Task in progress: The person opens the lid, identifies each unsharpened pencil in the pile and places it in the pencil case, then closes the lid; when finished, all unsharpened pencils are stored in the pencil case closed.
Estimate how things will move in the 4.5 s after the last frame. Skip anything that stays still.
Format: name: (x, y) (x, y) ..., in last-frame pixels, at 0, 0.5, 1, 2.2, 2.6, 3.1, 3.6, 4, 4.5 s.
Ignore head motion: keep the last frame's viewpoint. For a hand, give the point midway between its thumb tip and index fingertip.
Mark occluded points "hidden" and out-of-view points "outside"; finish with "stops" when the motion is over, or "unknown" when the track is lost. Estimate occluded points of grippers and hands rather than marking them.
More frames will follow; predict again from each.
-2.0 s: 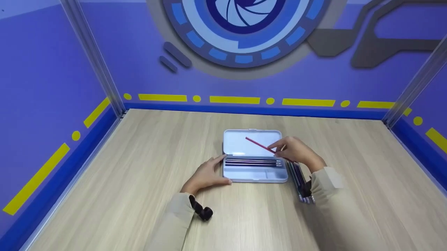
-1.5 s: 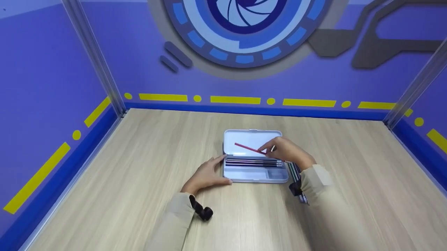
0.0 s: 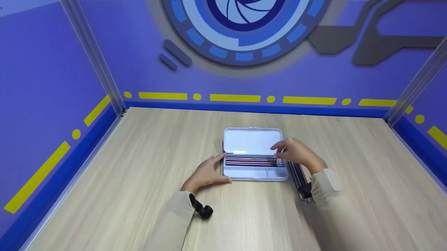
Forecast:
yellow pencil: hidden hidden (305, 175) (307, 170) (308, 168) (302, 158) (291, 152) (280, 151) (265, 150)
right hand: (276, 156) (294, 158) (302, 166) (305, 169) (305, 166) (302, 157) (292, 153) (280, 152) (264, 153)

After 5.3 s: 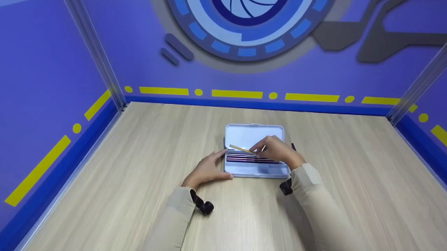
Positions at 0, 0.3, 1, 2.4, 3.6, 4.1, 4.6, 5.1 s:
dark blue pencil: hidden hidden hidden (301, 168) (305, 165) (307, 161) (306, 160) (304, 154)
right hand: (256, 156) (256, 158) (265, 157) (299, 162) (306, 165) (308, 163) (306, 162) (305, 157)

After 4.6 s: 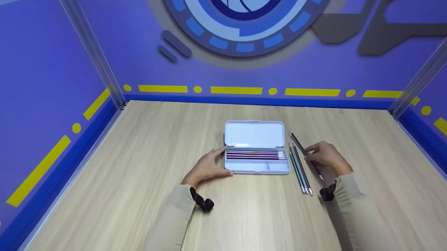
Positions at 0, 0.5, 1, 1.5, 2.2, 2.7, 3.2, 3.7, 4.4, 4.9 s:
dark blue pencil: (307, 155) (304, 150) (300, 144) (285, 139) (263, 144) (257, 150) (255, 152) hidden hidden hidden
right hand: (306, 158) (306, 152) (301, 146) (287, 142) (265, 148) (260, 152) (262, 145) (265, 128) (262, 124) (263, 134)

